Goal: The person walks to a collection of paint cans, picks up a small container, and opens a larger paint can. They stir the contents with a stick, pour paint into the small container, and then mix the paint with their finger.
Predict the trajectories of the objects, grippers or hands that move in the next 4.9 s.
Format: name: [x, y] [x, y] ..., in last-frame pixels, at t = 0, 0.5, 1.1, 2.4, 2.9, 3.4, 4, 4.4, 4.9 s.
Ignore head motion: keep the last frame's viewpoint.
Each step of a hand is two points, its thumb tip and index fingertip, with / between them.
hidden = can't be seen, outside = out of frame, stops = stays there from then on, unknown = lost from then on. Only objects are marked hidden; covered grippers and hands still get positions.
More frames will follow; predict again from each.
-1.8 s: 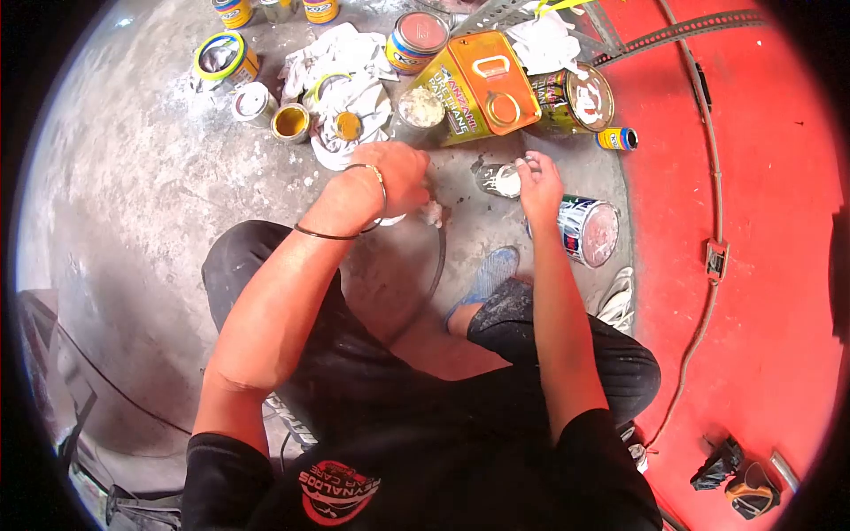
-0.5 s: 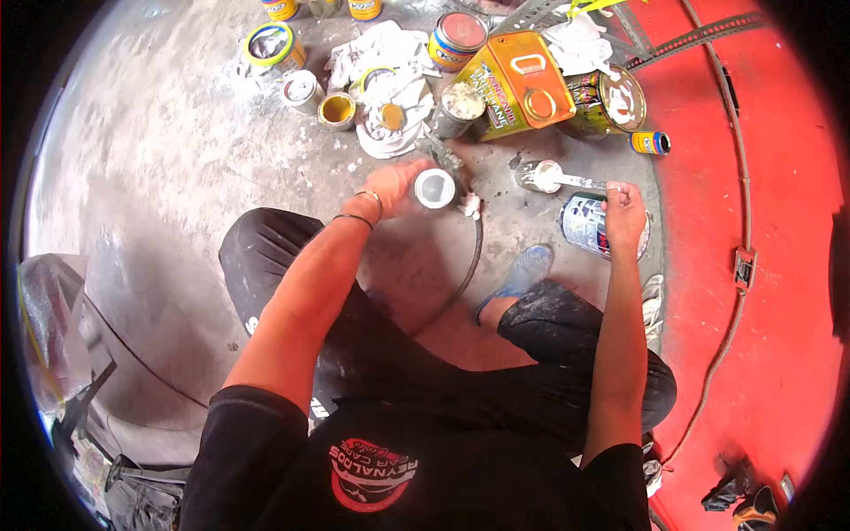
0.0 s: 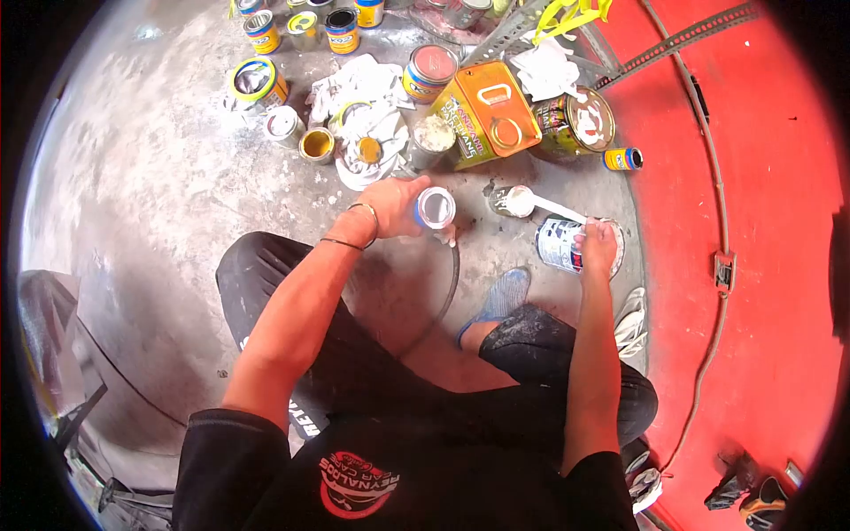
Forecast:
small blue and yellow paint can: [432, 208] [457, 191] [482, 198] [420, 208] [424, 205] [435, 202] [437, 153] [411, 139] [394, 112]
flat metal stirring stick: [558, 210] [564, 216] [494, 204] [443, 201] [428, 204] [444, 210] [428, 150] stops
small round can lid: [590, 123] [590, 123] [590, 123] [590, 123] [590, 123] [590, 123] [590, 123] [586, 131] [535, 191]
left hand: [417, 230]/[426, 189] [439, 214]/[455, 169] [467, 223]/[480, 168] [414, 229]/[418, 177] [417, 226]/[424, 173] [422, 225]/[431, 178] [424, 184]/[419, 126] [406, 168]/[388, 118] [400, 134]/[375, 89]
right hand: [589, 219]/[587, 222] [601, 236]/[596, 238] [504, 209]/[501, 194] [455, 192]/[462, 186] [453, 207]/[457, 195] [463, 207]/[469, 202] [608, 135]/[620, 134] [580, 148]/[590, 115] [522, 194]/[545, 194]

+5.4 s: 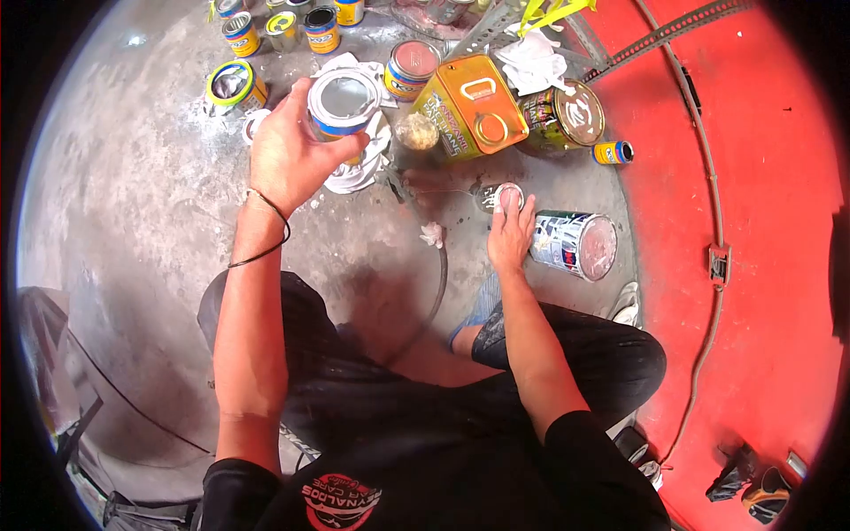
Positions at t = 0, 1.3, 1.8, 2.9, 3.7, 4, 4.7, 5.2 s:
small blue and yellow paint can: [341, 106] [377, 149] [414, 172] [404, 173] [360, 224] stops
large green and white paint can: [570, 243] [575, 237] [567, 230] [566, 222] [622, 216] [618, 223] [627, 222] [604, 225]
large round paint can lid: [598, 248] [598, 246] [593, 239] [591, 231] [609, 229] [600, 228] [587, 219] [572, 221]
small dark paint-streaked can: [499, 198] [521, 163] stops
small round can lid: [510, 198] [526, 162] stops
left hand: [361, 136]/[325, 94] [380, 177]/[369, 119] [418, 201]/[413, 137] [406, 202]/[395, 144] [342, 264]/[339, 226] [474, 314]/[477, 291] [553, 263]/[590, 203] [546, 256]/[586, 206]
right hand: [495, 209]/[515, 190] [582, 249]/[612, 206] [575, 249]/[606, 202] [578, 250]/[598, 200] [581, 219]/[591, 198] [600, 227]/[605, 220] [572, 243]/[582, 224] [570, 244]/[579, 216]

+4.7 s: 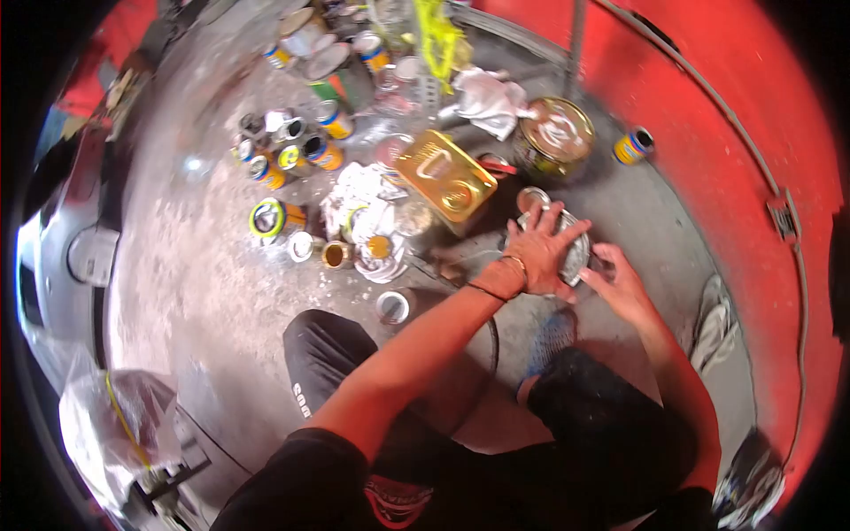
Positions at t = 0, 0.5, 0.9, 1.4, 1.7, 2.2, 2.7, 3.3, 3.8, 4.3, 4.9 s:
large green and white paint can: [550, 250] [540, 259] [538, 259] [562, 267] [548, 276] [544, 287] [580, 271] [573, 266] [578, 266] [595, 269] [597, 273]
large round paint can lid: [560, 250] [552, 256] [548, 255] [573, 263] [556, 272] [549, 284] [588, 269] [591, 265] [596, 266] [612, 270] [613, 274]
left hand: [564, 302]/[586, 224] [553, 297]/[580, 230] [551, 298]/[577, 229] [567, 311]/[587, 226] [565, 289]/[546, 219] [557, 279]/[531, 228] [577, 248]/[564, 234] [585, 304]/[572, 228] [584, 306]/[578, 227] [596, 307]/[602, 231] [594, 313]/[604, 239]
right hand: [584, 273]/[597, 247] [582, 275]/[590, 240] [580, 277]/[584, 236] [581, 309]/[596, 240] [570, 315]/[586, 241] [561, 327]/[583, 252] [614, 286]/[620, 239] [590, 258]/[584, 222] [586, 239]/[591, 220] [601, 249]/[610, 228] [600, 255]/[613, 235]

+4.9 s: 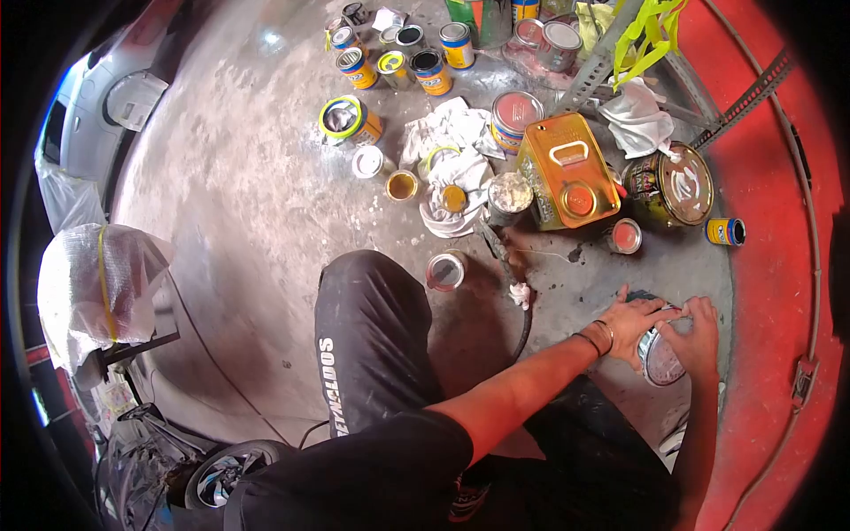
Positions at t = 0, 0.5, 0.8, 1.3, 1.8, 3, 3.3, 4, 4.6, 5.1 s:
large green and white paint can: [655, 340] [661, 339] [652, 347] [656, 359] [655, 357] [656, 371] [660, 357] [656, 312] [637, 320] [619, 332]
large round paint can lid: [668, 349] [673, 346] [668, 354] [667, 363] [662, 360] [659, 374] [662, 357] [662, 312] [645, 311] [631, 324]
left hand: [631, 373]/[676, 312] [636, 368]/[680, 309] [651, 351]/[686, 321] [679, 324]/[676, 325] [672, 323]/[670, 324] [678, 337]/[673, 328] [661, 317]/[660, 314] [644, 285]/[644, 267] [610, 286]/[601, 269] [618, 275]/[616, 264]
right hand: [667, 327]/[687, 316] [659, 361]/[696, 312] [660, 348]/[701, 326] [676, 344]/[696, 333] [675, 331]/[685, 326] [690, 333]/[691, 339] [672, 359]/[697, 344] [682, 312]/[673, 267] [625, 301]/[624, 284] [618, 307]/[624, 293]

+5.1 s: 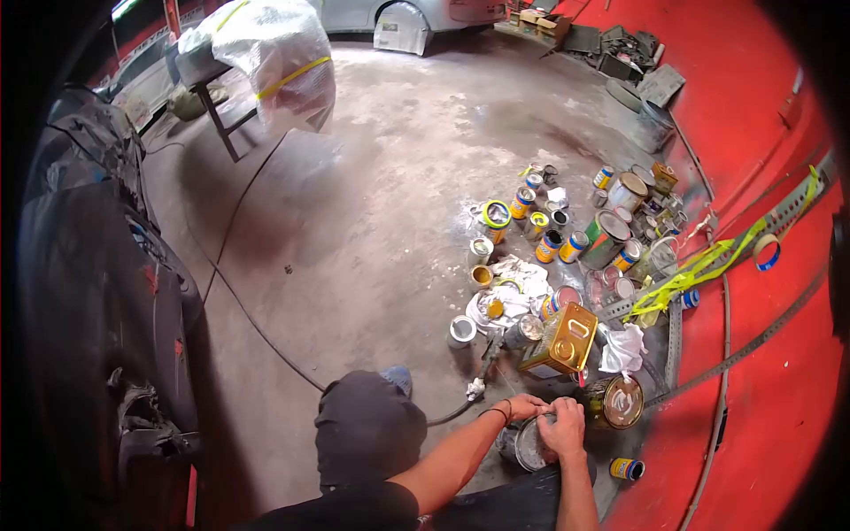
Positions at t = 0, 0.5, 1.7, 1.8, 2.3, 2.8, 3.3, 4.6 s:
large round paint can lid: [538, 442] [540, 443] [564, 478] [561, 476] [551, 470] [556, 441] [537, 431] [645, 441]
left hand: [551, 410]/[551, 410] [550, 411]/[551, 410] [541, 408]/[542, 408] [535, 407]/[537, 407] [522, 408]/[526, 405] [532, 404]/[534, 402] [583, 353]/[576, 352] [503, 488]/[533, 459]
right hand: [544, 416]/[554, 409] [550, 419]/[558, 411] [550, 509]/[556, 504] [543, 508]/[548, 503] [533, 498]/[537, 493] [557, 452]/[558, 442] [540, 416]/[541, 407] [677, 459]/[666, 421]

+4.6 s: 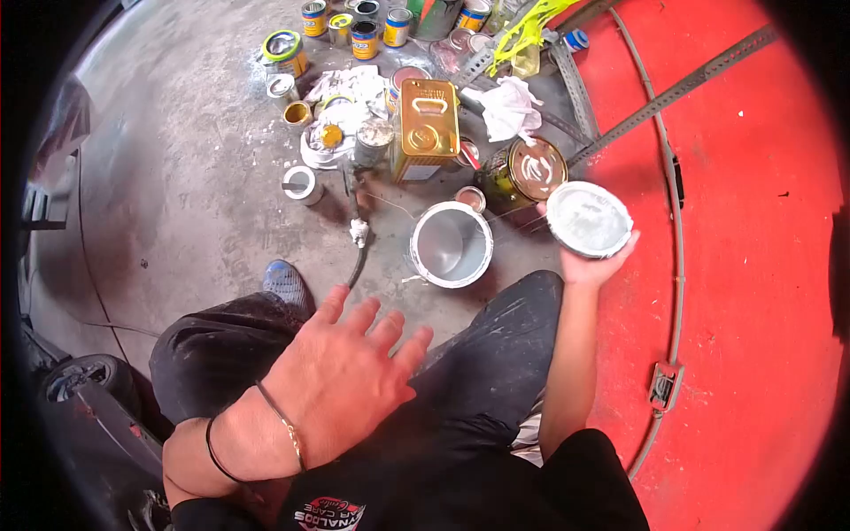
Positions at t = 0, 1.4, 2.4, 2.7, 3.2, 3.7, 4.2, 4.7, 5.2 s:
small blue and yellow paint can: [301, 185] [301, 185] [363, 213] [402, 205] [453, 223] [432, 244] [421, 315] [490, 325] [511, 336]
flat metal stirring stick: [292, 187] [292, 187] [369, 216] [414, 194] [454, 214] [428, 238] [428, 300] [517, 332] [529, 347]
large round paint can lid: [588, 219] [532, 174] stops
left hand: [402, 393]/[420, 331] [305, 225]/[280, 203] [382, 228]/[352, 191] [408, 227]/[390, 177] [449, 247]/[445, 193] [434, 268]/[419, 219] [420, 333]/[415, 291] [477, 344]/[495, 302] [497, 356]/[517, 318]
right hand: [642, 235]/[607, 187] [522, 214]/[513, 210] [371, 230]/[375, 218] [424, 213]/[421, 198] [482, 237]/[487, 228] [466, 261]/[469, 256] [435, 312]/[443, 305] [514, 344]/[523, 339] [534, 353]/[539, 349]

